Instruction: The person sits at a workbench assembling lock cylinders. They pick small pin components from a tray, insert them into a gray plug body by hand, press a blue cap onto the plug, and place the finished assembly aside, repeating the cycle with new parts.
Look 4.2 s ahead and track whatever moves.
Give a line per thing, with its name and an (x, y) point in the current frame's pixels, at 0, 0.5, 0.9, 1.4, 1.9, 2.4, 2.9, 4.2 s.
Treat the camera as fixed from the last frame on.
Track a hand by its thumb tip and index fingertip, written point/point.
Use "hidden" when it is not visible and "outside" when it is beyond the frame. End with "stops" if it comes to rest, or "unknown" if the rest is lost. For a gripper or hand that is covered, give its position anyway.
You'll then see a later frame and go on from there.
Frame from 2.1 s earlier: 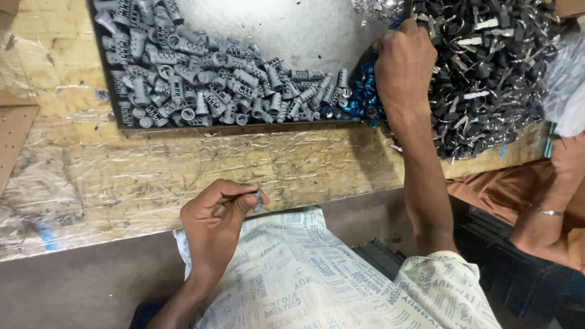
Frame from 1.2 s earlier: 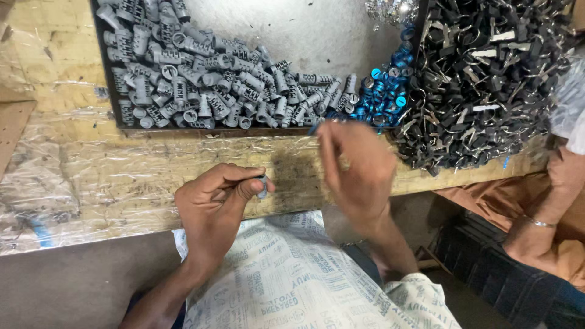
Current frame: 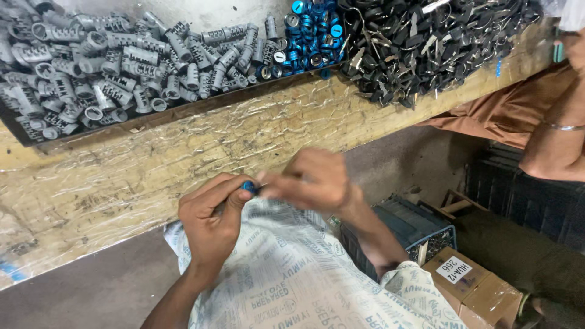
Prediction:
blue lock cap: (248, 186) (234, 174) (246, 183) (233, 198) (255, 156) (230, 148) stops
pair of black-headed keys: hidden hidden (284, 183) (245, 197) (269, 143) (238, 135) stops
left hand: (251, 189)/(251, 183) (238, 176)/(238, 169) (244, 189)/(247, 181) (232, 204)/(229, 190) (251, 165)/(252, 151) (209, 160)/(199, 151) (231, 166)/(231, 160) (168, 169)/(180, 169)
right hand: (270, 193)/(266, 178) (389, 42)/(404, 35) (289, 168)/(279, 162) (248, 191)/(254, 189) (262, 106)/(270, 105) outside outside (177, 49)/(181, 49)

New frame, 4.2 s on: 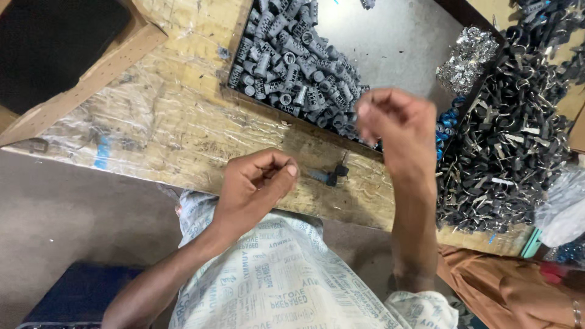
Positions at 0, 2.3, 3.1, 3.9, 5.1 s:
left hand: (292, 171)/(297, 176) (298, 178)/(301, 183) (283, 160)/(289, 168) (309, 193)/(319, 196) (307, 183)/(315, 183)
right hand: (359, 106)/(357, 105) outside (325, 61)/(328, 62) (325, 196)/(335, 198) (324, 186)/(324, 181)

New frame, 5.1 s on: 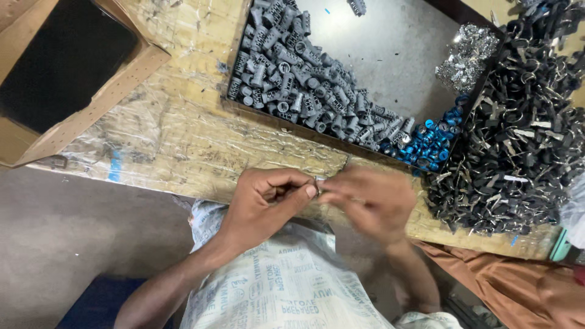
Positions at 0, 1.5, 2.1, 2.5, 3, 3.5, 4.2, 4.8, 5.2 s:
gray lock plug: hidden (353, 198) (344, 220) (337, 246) (291, 192) (288, 174) (288, 178) hidden hidden
blue lock cap: hidden hidden hidden hidden hidden hidden (422, 111) (357, 170) (310, 214)
left hand: (307, 188)/(316, 187) (339, 189)/(341, 203) (333, 219)/(333, 221) (337, 254)/(332, 244) (288, 186)/(289, 184) (285, 172)/(285, 169) (289, 170)/(291, 166) (306, 244)/(307, 233) (311, 211)/(313, 203)
right hand: (324, 189)/(323, 184) (350, 203)/(360, 186) (337, 224)/(354, 212) (326, 243)/(344, 239) (447, 134)/(456, 126) (431, 107)/(435, 104) (423, 112)/(427, 108) (300, 261)/(317, 242) (341, 214)/(338, 214)

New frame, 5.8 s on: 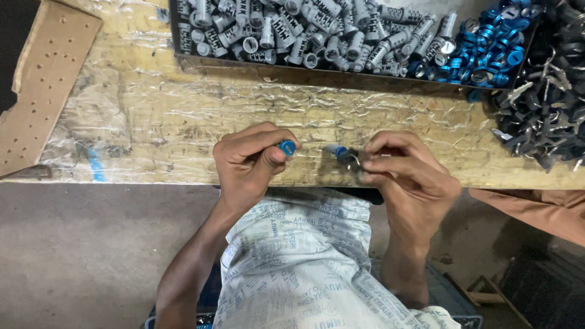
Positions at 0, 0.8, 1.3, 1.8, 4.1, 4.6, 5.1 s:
pair of black-headed keys: (354, 162) (369, 207) (396, 187) (387, 197) hidden hidden hidden
gray lock plug: hidden hidden (381, 168) (376, 177) (466, 158) hidden hidden
blue lock cap: (287, 147) (326, 192) (394, 177) (385, 185) (485, 148) hidden hidden
left hand: (285, 150)/(294, 141) (316, 192)/(330, 179) outside outside (329, 181)/(326, 181) (345, 166)/(342, 162) (348, 168)/(355, 156)
right hand: (360, 167)/(369, 155) (337, 193)/(334, 187) (409, 178)/(404, 170) (402, 185)/(396, 176) (476, 136)/(456, 121) unknown

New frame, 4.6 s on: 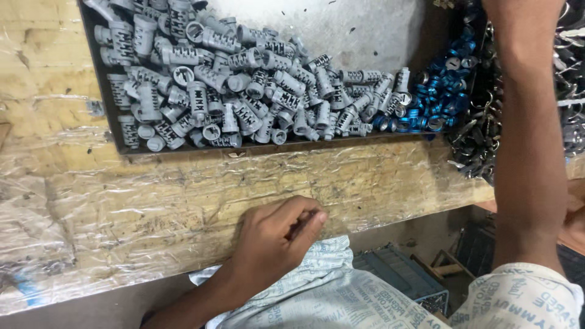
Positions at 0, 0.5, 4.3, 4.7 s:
left hand: (321, 216)/(317, 212) (325, 222)/(329, 206) (292, 197)/(290, 196) (295, 196)/(290, 195)

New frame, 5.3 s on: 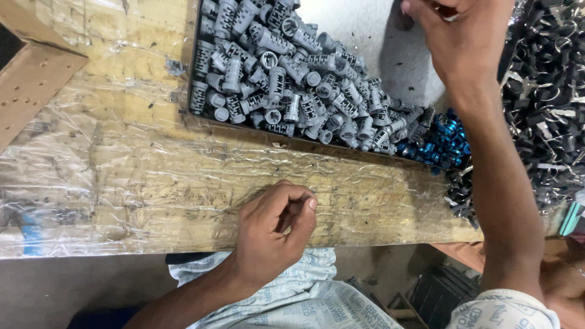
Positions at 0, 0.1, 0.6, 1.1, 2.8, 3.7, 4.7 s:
left hand: (312, 202)/(310, 202) (310, 201)/(307, 201) (338, 223)/(339, 222) (347, 229)/(343, 226) (301, 194)/(303, 197) (314, 224)/(323, 221) (308, 200)/(312, 206)
right hand: (413, 8)/(414, 4) outside (371, 215)/(365, 212) (359, 220)/(355, 214) unknown

